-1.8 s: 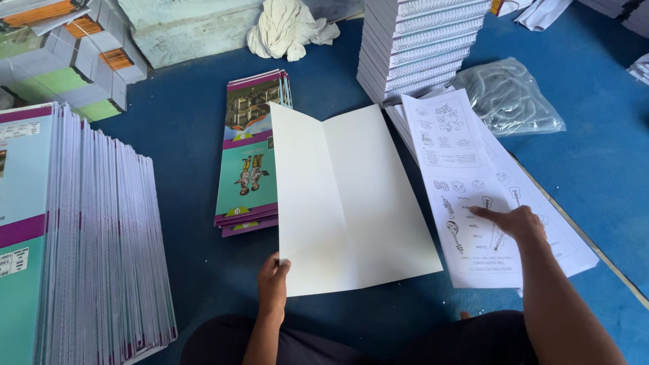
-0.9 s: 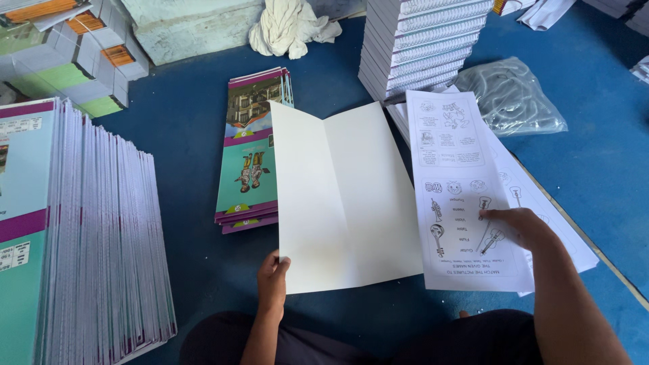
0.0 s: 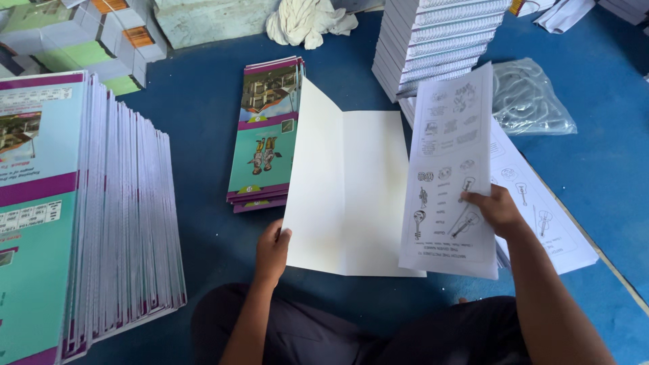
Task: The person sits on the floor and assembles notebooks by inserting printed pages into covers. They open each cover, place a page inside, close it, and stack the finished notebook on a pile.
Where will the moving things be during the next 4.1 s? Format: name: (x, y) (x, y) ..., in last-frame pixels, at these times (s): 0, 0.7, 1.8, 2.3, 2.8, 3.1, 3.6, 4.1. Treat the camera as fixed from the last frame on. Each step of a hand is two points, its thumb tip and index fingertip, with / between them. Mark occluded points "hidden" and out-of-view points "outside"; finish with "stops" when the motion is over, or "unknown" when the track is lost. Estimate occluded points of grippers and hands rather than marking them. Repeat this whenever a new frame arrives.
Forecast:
teal and purple notebook cover: (345, 193) (321, 186) (370, 169) (369, 173) (372, 178) (374, 190) (377, 201) (385, 198)
printed white page set: (451, 174) (383, 189) (398, 192) (398, 191) (404, 191) hidden hidden hidden
left hand: (289, 229)/(293, 221) (281, 226)/(283, 217) (375, 225)/(375, 212) (378, 224)/(377, 213) (394, 230)/(392, 218) (395, 235)/(394, 240) (355, 255)/(350, 247) (366, 245)/(363, 238)
right hand: (464, 195)/(460, 192) (393, 203)/(394, 202) (403, 204)/(403, 193) (401, 204)/(402, 195) (396, 205)/(399, 195) (396, 187)/(388, 206) (390, 226)/(404, 223) (401, 223)/(415, 217)

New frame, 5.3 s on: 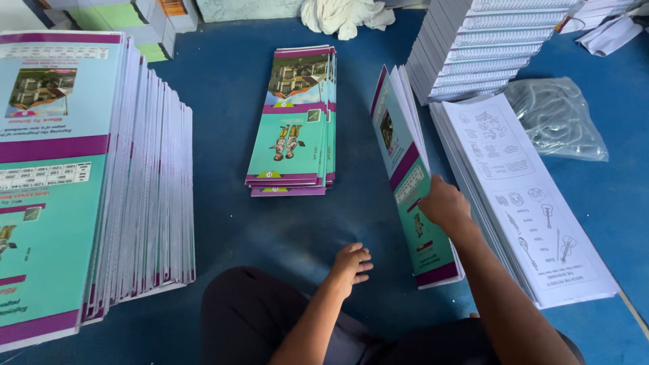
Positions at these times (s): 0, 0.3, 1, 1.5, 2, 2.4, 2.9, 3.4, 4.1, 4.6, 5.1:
teal and purple notebook cover: (408, 177) (411, 176) (424, 174) (433, 133) (457, 121) (465, 131) (470, 138) (467, 135) (475, 128) (464, 137) (466, 130)
left hand: (368, 250)/(362, 242) (368, 249)/(366, 244) (370, 248)/(373, 245) (388, 171)/(381, 165) (415, 145)/(415, 133) (417, 164)/(416, 153) (415, 178)/(414, 169) (412, 180)/(409, 166) (416, 175)/(414, 170) (412, 193)/(411, 179) (409, 189)/(409, 176)
right hand: (424, 199)/(434, 184) (426, 195)/(440, 184) (444, 193)/(452, 178) (470, 178)/(464, 159) (486, 167)/(492, 153) (481, 169)/(493, 150) (477, 176)/(485, 153) (468, 184)/(478, 158) (476, 174)/(487, 153) (464, 192)/(471, 173) (475, 193)/(475, 178)

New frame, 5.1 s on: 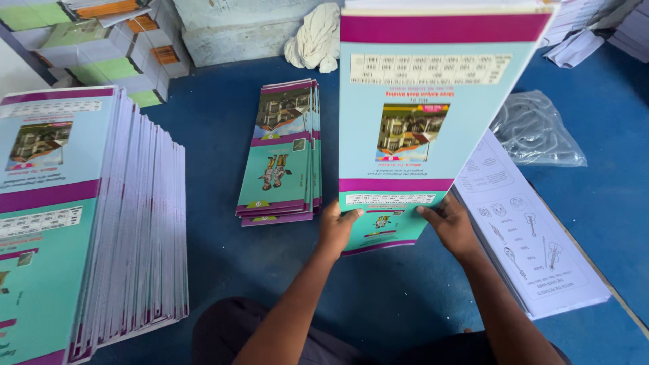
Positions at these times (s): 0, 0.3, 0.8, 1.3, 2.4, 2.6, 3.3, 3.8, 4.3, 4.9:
teal and purple notebook cover: (406, 154) (391, 148) (329, 132) (163, 155) (3, 242) (7, 241) (3, 242) outside (10, 247) (1, 240)
left hand: (363, 210)/(362, 199) (355, 206)/(354, 190) (274, 189)/(265, 157) (21, 228)/(11, 176) outside outside outside outside outside (98, 223)/(78, 199)
right hand: (420, 210)/(420, 196) (419, 216)/(416, 202) (354, 214)/(353, 190) (144, 261)/(152, 224) outside outside outside outside outside/(30, 274) (164, 262)/(194, 238)

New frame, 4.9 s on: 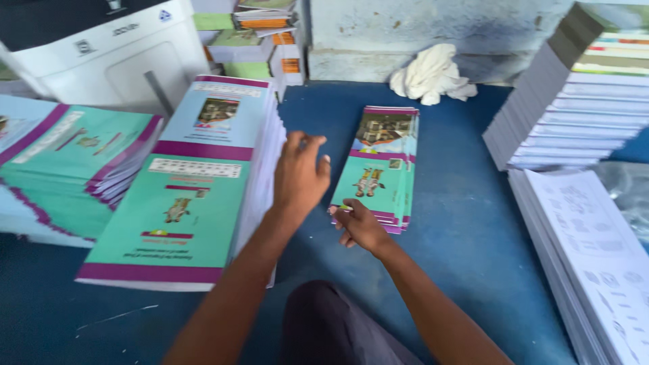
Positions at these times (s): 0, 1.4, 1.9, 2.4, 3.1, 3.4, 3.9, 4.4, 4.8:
teal and purple notebook cover: (377, 162) (378, 165) (389, 178) (399, 206) (414, 219) (434, 223) (446, 234) (443, 238) (443, 241)
left hand: (324, 160)/(321, 139) (361, 226)/(352, 200) (367, 237)/(354, 212) (388, 256)/(371, 245) (441, 259)/(442, 249) (494, 265)/(483, 251) (498, 265)/(493, 252) (431, 262)/(435, 253) (406, 264)/(408, 255)
right hand: (333, 210)/(345, 202) (394, 205)/(427, 204) (426, 222)/(429, 235) (459, 269)/(463, 287) (478, 286)/(487, 282) (507, 274)/(497, 274) (514, 274)/(504, 271) (553, 288)/(547, 291) (556, 306)/(563, 298)

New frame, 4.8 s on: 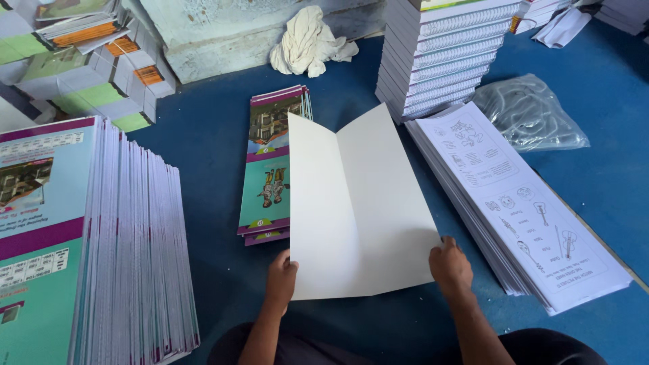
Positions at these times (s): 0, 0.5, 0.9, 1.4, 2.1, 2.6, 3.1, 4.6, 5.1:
teal and purple notebook cover: (355, 208) (352, 211) (352, 213) (356, 217) (358, 213) (359, 217) (361, 216) (348, 215) (342, 210)
printed white page set: (507, 196) (507, 196) (507, 196) (507, 196) (496, 195) (489, 203) (474, 208) (425, 198) (395, 199)
right hand: (439, 246)/(445, 235) (396, 261)/(401, 237) (395, 266)/(402, 240) (473, 233)/(478, 214) (487, 230)/(489, 223) (498, 223)/(539, 226) (485, 229)/(525, 241) (447, 221)/(445, 215) (415, 212)/(413, 209)

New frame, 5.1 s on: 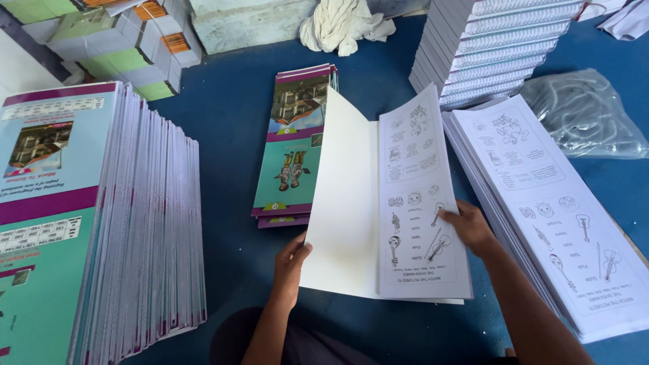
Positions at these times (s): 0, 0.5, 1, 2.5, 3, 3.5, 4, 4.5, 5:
teal and purple notebook cover: (360, 203) (359, 198) (362, 201) (417, 196) (420, 204) (418, 205) (417, 211) (423, 198) (423, 207)
printed white page set: (418, 195) (413, 199) (417, 201) (458, 257) hidden hidden hidden hidden hidden
left hand: (312, 244)/(312, 232) (317, 243)/(318, 231) (324, 246)/(327, 232) (456, 257)/(438, 249) (455, 260)/(436, 248) (393, 246)/(379, 237) (390, 257)/(393, 250) (390, 268)/(391, 264) (382, 274)/(384, 271)
right hand: (440, 212)/(439, 209) (432, 213)/(430, 212) (437, 216)/(434, 213) (435, 215)/(442, 207) (445, 226)/(453, 222) (443, 234)/(452, 227) (442, 219)/(436, 224) (439, 204)/(442, 193) (436, 213)/(442, 199)

